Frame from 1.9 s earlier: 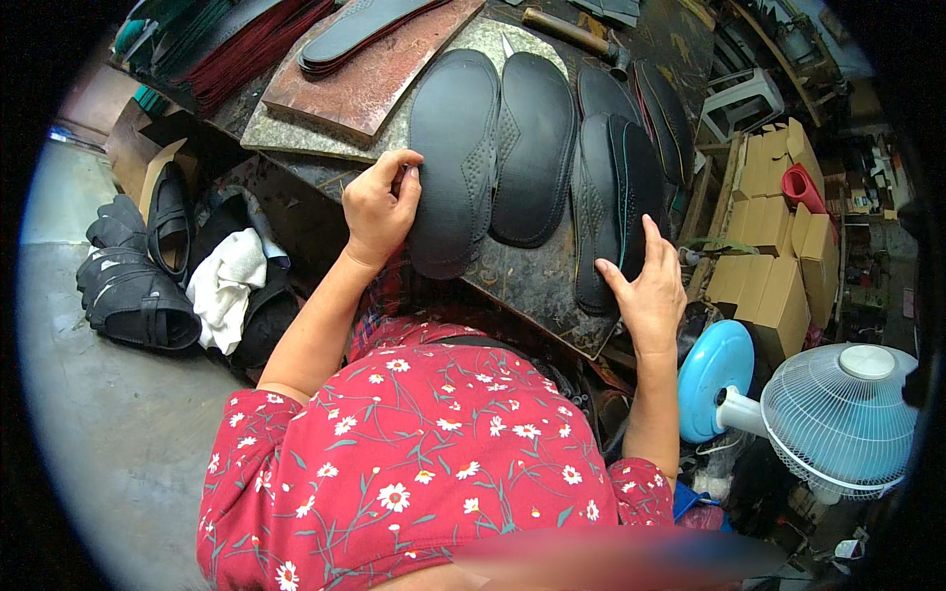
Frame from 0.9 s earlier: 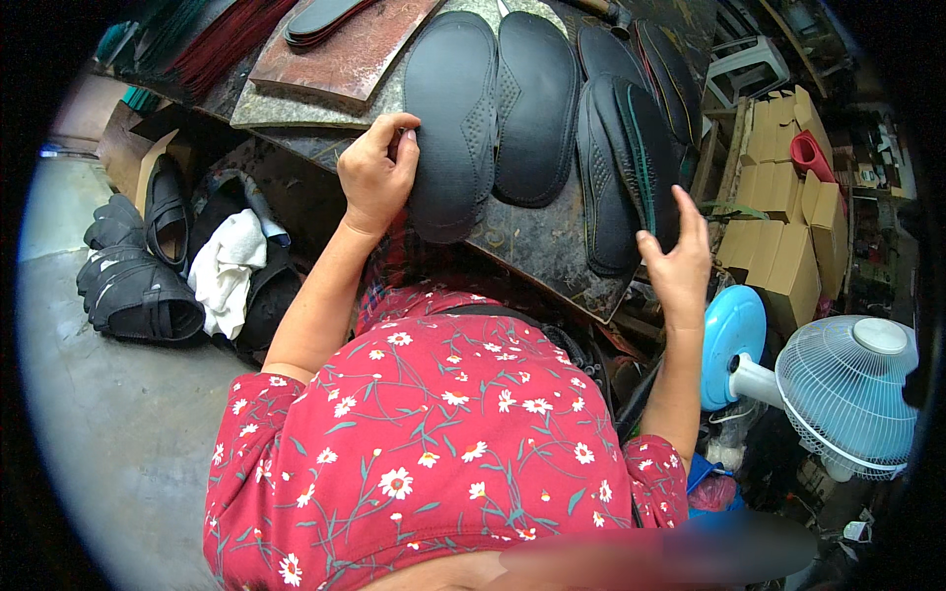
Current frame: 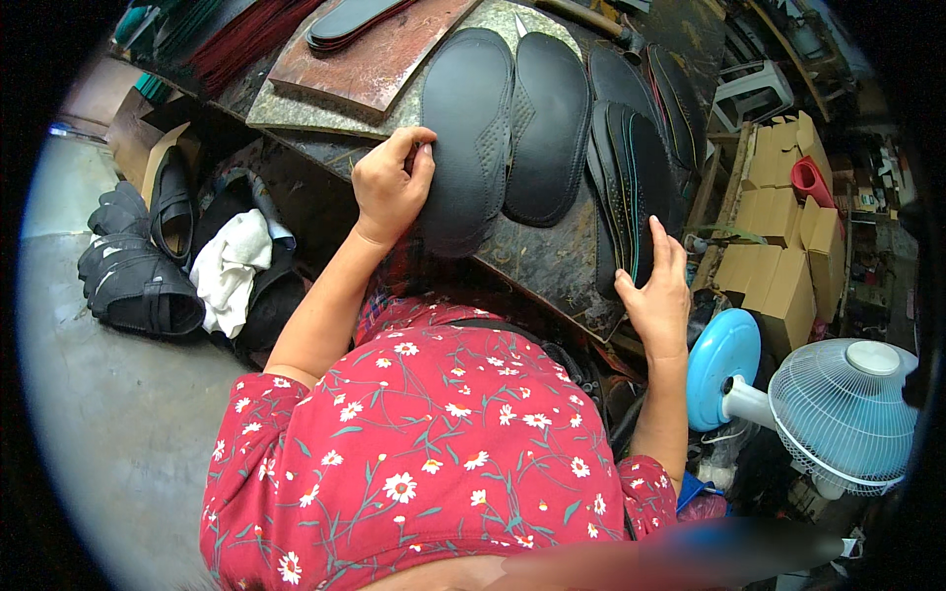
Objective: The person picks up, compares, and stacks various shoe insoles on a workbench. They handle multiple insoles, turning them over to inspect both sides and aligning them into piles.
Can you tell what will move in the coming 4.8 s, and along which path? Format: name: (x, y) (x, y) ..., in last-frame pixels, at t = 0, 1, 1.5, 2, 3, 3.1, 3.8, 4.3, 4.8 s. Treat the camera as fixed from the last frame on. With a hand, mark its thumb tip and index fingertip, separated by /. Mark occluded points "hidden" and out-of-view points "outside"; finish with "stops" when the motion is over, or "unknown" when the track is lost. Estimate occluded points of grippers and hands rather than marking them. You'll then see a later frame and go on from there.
stack of black insoles with green and yellow edges: (628, 195) (632, 198) (631, 197) (631, 193) (626, 193) (627, 193) (657, 205) (524, 165) (449, 140)
left hand: (425, 145)/(429, 136) (423, 145)/(427, 134) (423, 145)/(427, 136) (425, 147)/(429, 137) (423, 150)/(427, 139) (423, 150)/(427, 139) (419, 149)/(421, 132) (527, 195)/(537, 166) (424, 159)/(481, 127)
right hand: (624, 273)/(659, 217) (653, 264)/(680, 226) (613, 271)/(666, 222) (607, 270)/(659, 221) (623, 256)/(665, 207) (624, 254)/(666, 206) (674, 255)/(689, 217) (556, 262)/(578, 193) (671, 137)/(708, 112)

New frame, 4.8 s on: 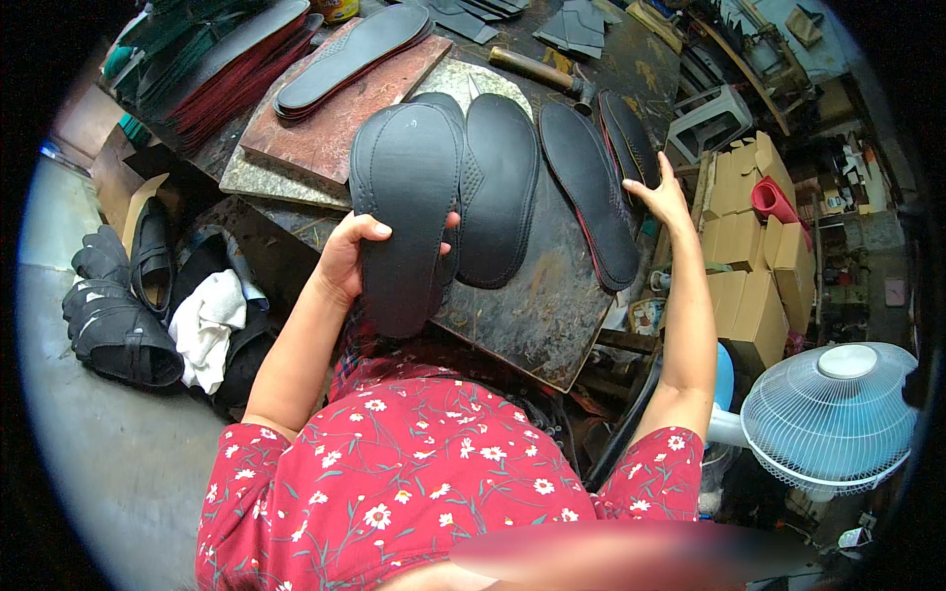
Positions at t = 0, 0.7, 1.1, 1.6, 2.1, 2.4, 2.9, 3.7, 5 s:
right hand: (626, 181)/(662, 151) (651, 169)/(668, 156) (646, 185)/(662, 154) (642, 179)/(660, 161) (641, 179)/(661, 163) (653, 173)/(669, 163) (642, 173)/(662, 161) (644, 181)/(666, 167) (633, 195)/(663, 174)

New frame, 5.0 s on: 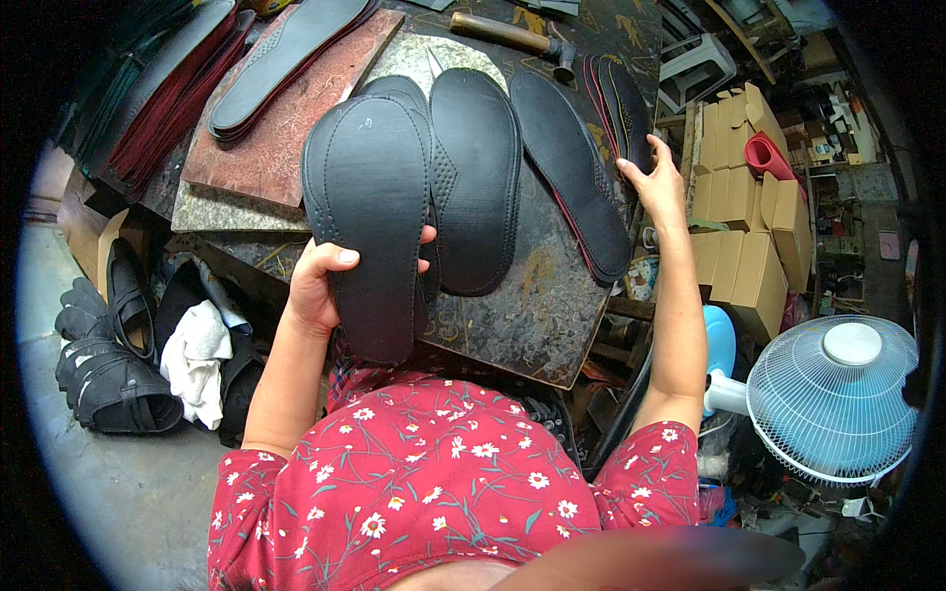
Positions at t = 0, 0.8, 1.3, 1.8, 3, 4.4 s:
stack of black insoles with red edges: (569, 171) (569, 171) (569, 171) (574, 202) (571, 207) (575, 198)
right hand: (622, 161)/(652, 136) (618, 164)/(649, 134) (595, 179)/(626, 138) (612, 246)/(626, 216) (586, 276)/(615, 240) (591, 277)/(618, 240)

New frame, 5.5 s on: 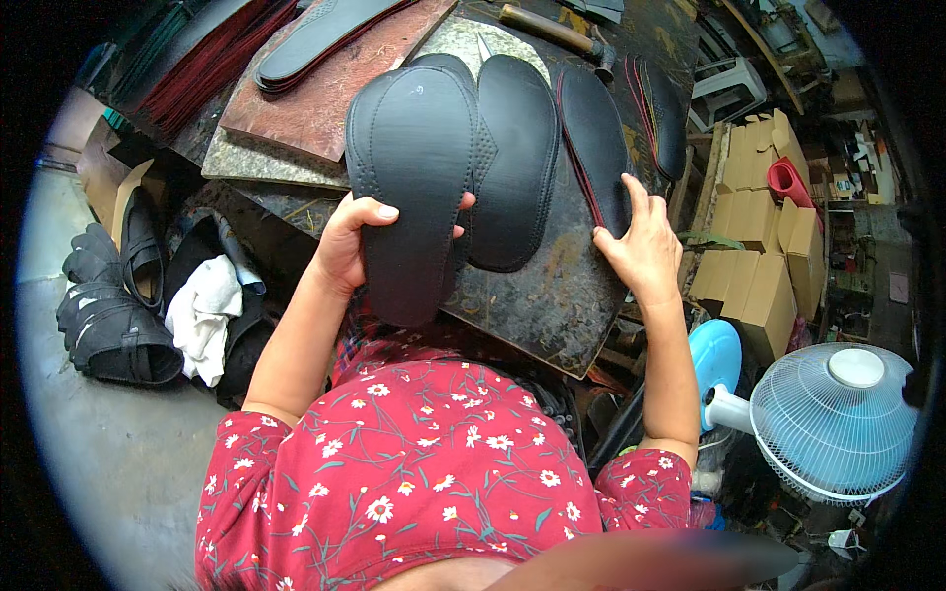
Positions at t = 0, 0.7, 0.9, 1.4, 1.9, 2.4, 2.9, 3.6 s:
stack of black insoles with red edges: (596, 152) (604, 169) (604, 169) (604, 169) (607, 177) (664, 135) (652, 137) (652, 137)
stack of black insoles with yellow and pink edges: (658, 115) (658, 115) (657, 107) (649, 117) (618, 158) (668, 119) stops
stack of black stitched insoles: (516, 163) (516, 163) (516, 163) (516, 163) (516, 163) (516, 163) (513, 167) (590, 211)
right hand: (602, 231)/(629, 177) (643, 173)/(677, 143) (641, 131)/(685, 115) (650, 196)/(688, 156) (621, 234)/(663, 169) (650, 155)/(700, 131) (539, 169)/(582, 116) (611, 198)/(639, 152)

